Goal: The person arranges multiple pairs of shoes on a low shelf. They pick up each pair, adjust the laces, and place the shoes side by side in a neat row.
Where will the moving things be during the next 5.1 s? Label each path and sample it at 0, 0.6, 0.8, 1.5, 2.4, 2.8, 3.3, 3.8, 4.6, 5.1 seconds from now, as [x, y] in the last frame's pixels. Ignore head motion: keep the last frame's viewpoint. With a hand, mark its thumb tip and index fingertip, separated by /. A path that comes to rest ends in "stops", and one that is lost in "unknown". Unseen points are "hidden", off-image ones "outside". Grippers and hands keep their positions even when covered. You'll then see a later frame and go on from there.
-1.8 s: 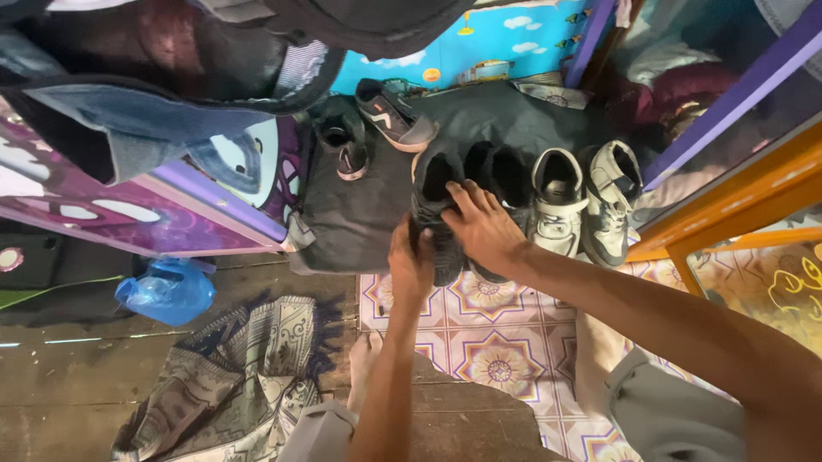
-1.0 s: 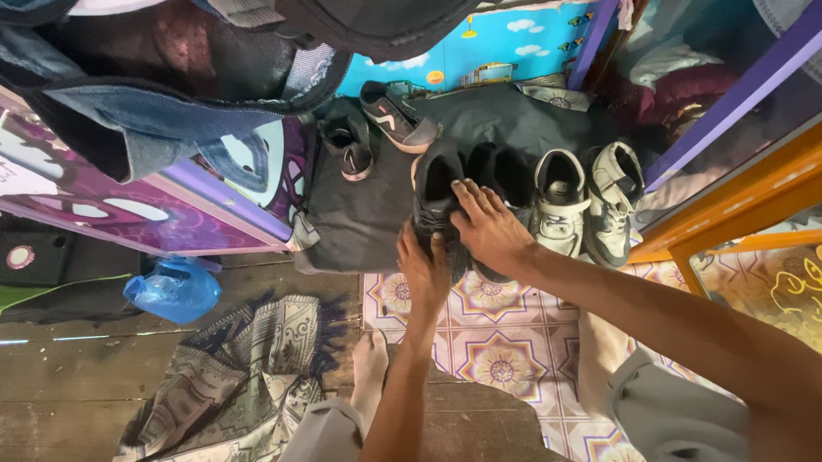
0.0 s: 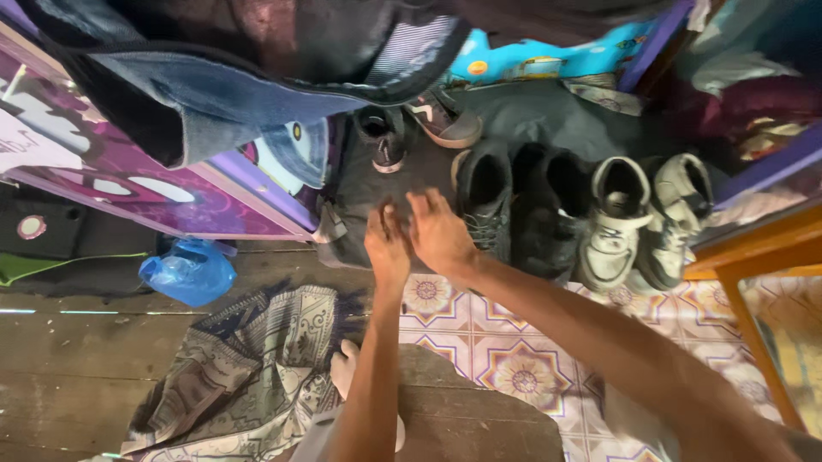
dark canvas sneaker with grey toe cap: [384, 136] [380, 153] [378, 159] [374, 176] [406, 197] [408, 210] [423, 205] [419, 196] [412, 216] hidden
left hand: [391, 209]/[392, 201] [382, 169]/[380, 159] [384, 170]/[384, 164] [363, 191]/[336, 163] [418, 241]/[365, 191] [431, 230]/[375, 221] [415, 235]/[390, 214] [422, 227]/[408, 210] [439, 152]/[431, 144] [445, 155]/[439, 153]
right hand: [414, 221]/[413, 195] [396, 159]/[394, 125] [398, 166]/[396, 142] [404, 212]/[398, 182] [438, 188]/[419, 158] [425, 219]/[427, 193] [420, 245]/[427, 237] [423, 224]/[426, 207] [482, 120]/[481, 120] [500, 103]/[505, 99]

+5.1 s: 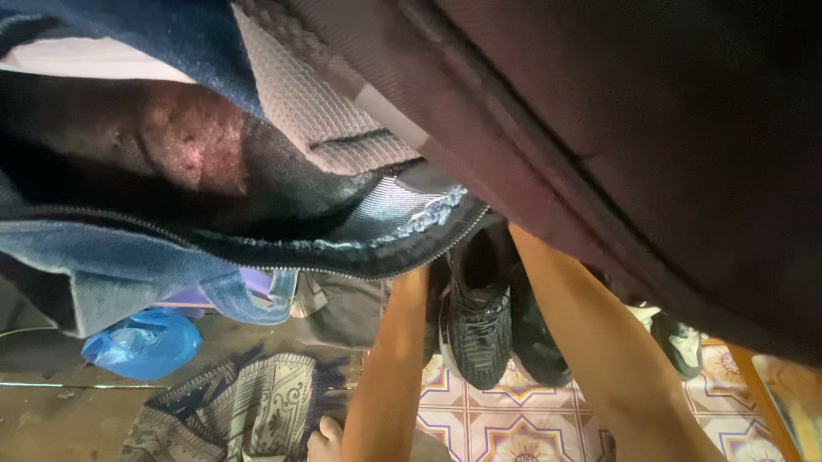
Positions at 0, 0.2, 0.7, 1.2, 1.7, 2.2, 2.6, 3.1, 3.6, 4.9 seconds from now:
dark canvas sneaker with grey toe cap: hidden hidden hidden [445, 183] [400, 272] [405, 287] [408, 295] [438, 341] [476, 383] [476, 383]
black knit lace-up sneaker: [478, 305] [478, 305] [478, 305] [478, 305] [478, 305] [478, 305] [478, 305] [474, 287] [483, 286] [466, 293]
left hand: [431, 203]/[424, 199] [430, 204]/[423, 200] [435, 200]/[430, 195] [420, 189]/[406, 178] [385, 303]/[375, 270] [387, 304]/[382, 279] [403, 305]/[364, 271] [465, 308]/[418, 271] [488, 291]/[483, 270] outside/[412, 433]
right hand: [490, 153]/[494, 148] [487, 151]/[494, 147] [471, 157]/[479, 151] [457, 197]/[467, 169] [405, 327]/[436, 288] [422, 349]/[422, 317] [457, 332]/[489, 291] [492, 316]/[503, 283] [559, 306]/[577, 285] outside

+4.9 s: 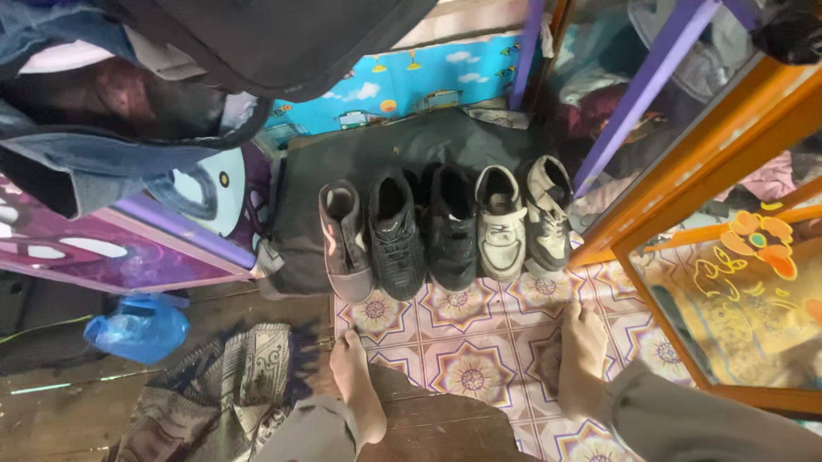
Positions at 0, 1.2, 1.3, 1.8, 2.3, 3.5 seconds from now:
left hand: [334, 327]/[328, 311] [339, 338]/[342, 344] [333, 347]/[336, 354] [295, 384]/[296, 393] [301, 346]/[301, 352] [330, 328]/[331, 328]
right hand: [571, 293]/[579, 279] [550, 310]/[559, 296] [540, 314]/[548, 299] [530, 317]/[533, 304] [570, 338]/[571, 326] [565, 310]/[570, 290]

